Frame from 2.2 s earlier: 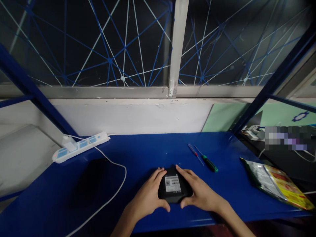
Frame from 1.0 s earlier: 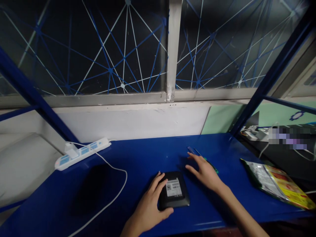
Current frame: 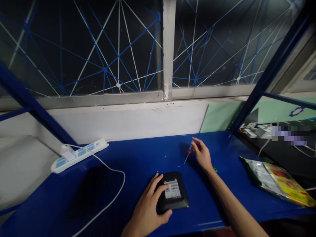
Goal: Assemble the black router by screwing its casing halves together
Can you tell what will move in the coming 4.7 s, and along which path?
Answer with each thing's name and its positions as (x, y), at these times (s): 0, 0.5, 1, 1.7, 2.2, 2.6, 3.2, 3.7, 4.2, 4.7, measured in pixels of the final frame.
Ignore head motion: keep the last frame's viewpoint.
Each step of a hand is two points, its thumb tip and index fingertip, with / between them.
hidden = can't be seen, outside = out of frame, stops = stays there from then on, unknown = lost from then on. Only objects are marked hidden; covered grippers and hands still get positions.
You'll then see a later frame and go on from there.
small screwdriver with clear and red handle: (189, 152) (185, 153) (182, 158) (181, 158) (183, 154) (184, 152) (183, 149) (177, 149) (181, 149) (183, 158)
left hand: (164, 211)/(169, 188) (164, 210)/(169, 188) (165, 212)/(168, 187) (165, 212)/(168, 187) (161, 208)/(168, 185) (159, 207)/(167, 185) (159, 207)/(168, 186) (161, 210)/(168, 187) (162, 211)/(168, 186) (162, 205)/(167, 183)
right hand: (193, 143)/(192, 139) (188, 146)/(188, 142) (185, 149)/(184, 146) (184, 150)/(183, 147) (185, 148)/(185, 145) (186, 147)/(187, 144) (184, 150)/(186, 144) (180, 151)/(182, 147) (187, 147)/(188, 144) (184, 149)/(181, 147)

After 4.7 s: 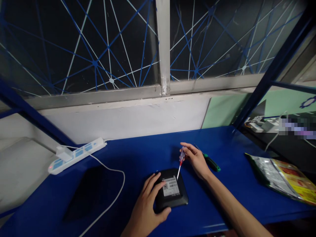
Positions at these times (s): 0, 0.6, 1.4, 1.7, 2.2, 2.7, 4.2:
small screwdriver with clear and red handle: (181, 161) (180, 169) (179, 172) (179, 169) (172, 157) (166, 163) (168, 173)
right hand: (184, 147)/(181, 144) (179, 154)/(175, 153) (177, 157)/(172, 155) (178, 155)/(175, 152) (180, 151)/(179, 148) (174, 157)/(173, 154) (174, 161)/(171, 157)

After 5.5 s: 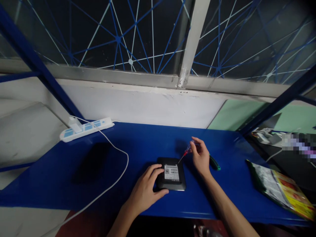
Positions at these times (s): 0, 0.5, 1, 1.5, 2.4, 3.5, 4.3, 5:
left hand: (163, 189)/(165, 172) (163, 189)/(165, 171) (163, 189)/(165, 171) (162, 188)/(165, 170) (163, 189)/(165, 170) (162, 189)/(164, 170) (162, 189)/(164, 170) (162, 182)/(163, 166)
right hand: (192, 142)/(192, 138) (192, 143)/(191, 138) (191, 145)/(191, 139) (190, 145)/(191, 137) (191, 145)/(191, 138) (194, 145)/(193, 135) (188, 145)/(193, 137) (186, 147)/(189, 140)

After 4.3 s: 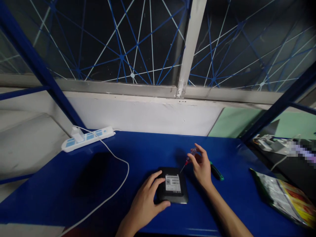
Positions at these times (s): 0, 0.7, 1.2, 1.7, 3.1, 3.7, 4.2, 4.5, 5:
black router with white label: (173, 185) (172, 180) (170, 176) stops
small screwdriver with clear and red handle: (188, 161) (187, 165) (184, 168) (185, 169) (184, 169) (184, 169) (185, 169) (184, 168) (183, 167)
left hand: (163, 202)/(166, 180) (163, 194)/(164, 176) (163, 190)/(161, 172) stops
right hand: (189, 154)/(194, 145) (187, 156)/(189, 148) (184, 159)/(184, 152) (187, 158)/(185, 152) (189, 158)/(184, 152) (189, 159)/(184, 153) (185, 159)/(183, 153) (189, 158)/(184, 149) (185, 160)/(183, 149)

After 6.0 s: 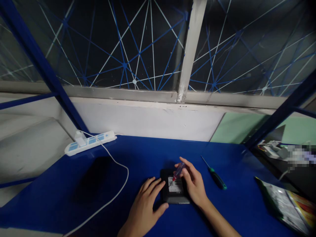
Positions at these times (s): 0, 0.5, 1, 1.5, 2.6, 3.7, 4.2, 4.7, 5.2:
small screwdriver with clear and red handle: (175, 176) (175, 177) (175, 177) (176, 177) (176, 178) (175, 177) (176, 178) (188, 164) (190, 163)
right hand: (183, 170)/(179, 159) (184, 169)/(179, 159) (184, 169)/(179, 158) (184, 169)/(178, 162) (182, 171)/(179, 165) (182, 170)/(180, 159) (180, 171)/(178, 159) (193, 158)/(196, 150) (194, 158)/(195, 149)

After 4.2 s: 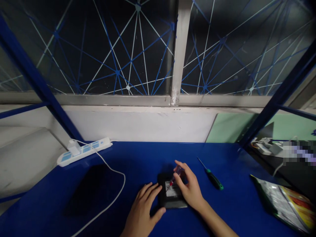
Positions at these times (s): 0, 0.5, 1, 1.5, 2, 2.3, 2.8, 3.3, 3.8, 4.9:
small screwdriver with clear and red handle: (172, 182) (184, 167) stops
right hand: (176, 174)/(174, 163) (189, 160)/(191, 152) (189, 160)/(191, 151) (188, 162)/(187, 155) (189, 162)/(189, 159) (194, 161)/(189, 155) (189, 162)/(189, 158) (193, 161)/(190, 155) (193, 160)/(191, 154) (190, 161)/(189, 155)

